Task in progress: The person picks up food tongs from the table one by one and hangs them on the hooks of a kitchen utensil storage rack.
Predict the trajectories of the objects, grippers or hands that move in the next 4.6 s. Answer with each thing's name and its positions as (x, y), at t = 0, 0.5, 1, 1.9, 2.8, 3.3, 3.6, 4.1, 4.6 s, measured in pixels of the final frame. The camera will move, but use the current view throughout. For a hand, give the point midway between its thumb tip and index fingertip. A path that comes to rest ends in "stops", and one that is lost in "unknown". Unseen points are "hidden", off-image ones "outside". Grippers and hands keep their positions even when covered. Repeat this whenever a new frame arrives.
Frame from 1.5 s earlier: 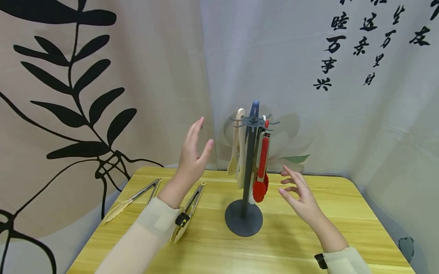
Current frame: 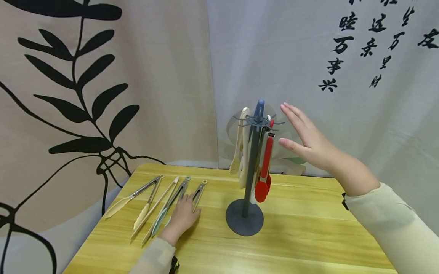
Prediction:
cream silicone and steel tongs: (193, 202) (193, 202) (191, 204) (194, 204) (195, 197) (197, 193) (200, 190) (207, 183) (214, 176)
left hand: (192, 201) (191, 203) (189, 205) (187, 206) (191, 197) (193, 194) (195, 191) (197, 186) (201, 180)
right hand: (275, 125) (253, 116) (247, 120) (249, 117) stops

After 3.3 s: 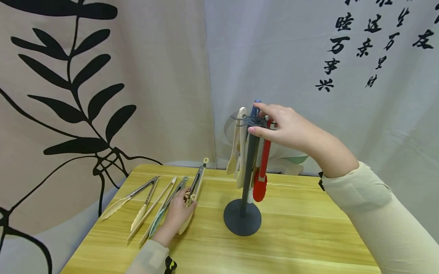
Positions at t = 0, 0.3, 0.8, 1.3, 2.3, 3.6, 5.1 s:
cream silicone and steel tongs: (193, 195) (195, 191) (198, 186) (201, 178) (206, 169) (215, 157) (223, 155)
left hand: (190, 194) (192, 191) (195, 186) (198, 180) (201, 174) (210, 167) (215, 168)

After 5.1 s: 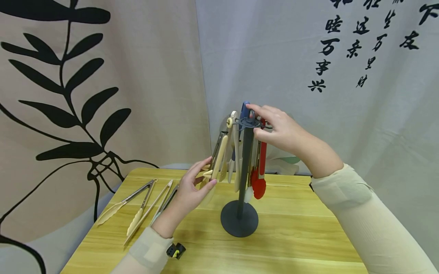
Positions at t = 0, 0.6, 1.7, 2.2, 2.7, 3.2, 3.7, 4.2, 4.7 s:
cream silicone and steel tongs: (218, 157) (224, 159) (230, 159) (232, 159) (231, 158) (230, 159) (229, 159) (233, 159) (234, 158)
left hand: (210, 169) (215, 170) (222, 171) (223, 170) (222, 171) (222, 171) (222, 172) (226, 173) (228, 176)

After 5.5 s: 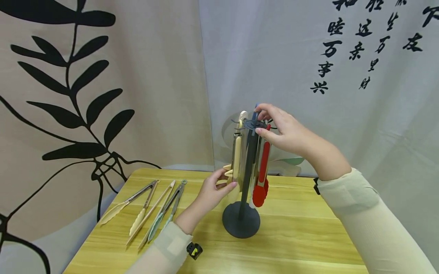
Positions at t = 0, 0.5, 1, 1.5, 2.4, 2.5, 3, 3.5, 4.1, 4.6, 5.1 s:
mint green tongs: (168, 209) (168, 209) (168, 209) (168, 209) (168, 209) (168, 209) (168, 209) (168, 209) (168, 209) (176, 203) (176, 203)
left hand: (231, 177) (234, 177) (234, 177) (229, 180) (202, 187) (199, 188) (184, 195) (175, 199) (172, 201) stops

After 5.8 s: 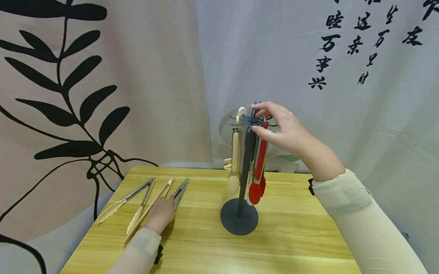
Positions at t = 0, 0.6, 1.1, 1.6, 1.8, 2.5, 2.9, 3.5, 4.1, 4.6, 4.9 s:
mint green tongs: (174, 203) (176, 203) (180, 196) (184, 186) (185, 184) (192, 177) (194, 175) (201, 169) (203, 164) (207, 163) (210, 162)
left hand: (168, 203) (172, 202) (177, 192) (183, 184) (184, 183) (190, 177) (193, 175) (198, 172) (202, 166) (206, 164) (208, 164)

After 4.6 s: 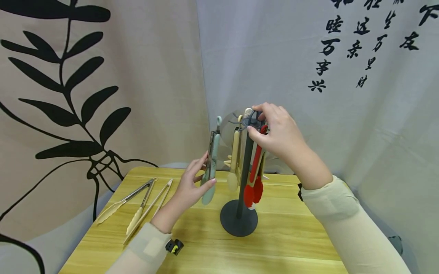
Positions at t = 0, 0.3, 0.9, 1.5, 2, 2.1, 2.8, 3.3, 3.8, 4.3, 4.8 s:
mint green tongs: (211, 162) (214, 161) (217, 161) (220, 161) (225, 163) (226, 163) (229, 163) stops
left hand: (208, 165) (210, 165) (213, 164) (216, 165) (221, 166) (222, 166) stops

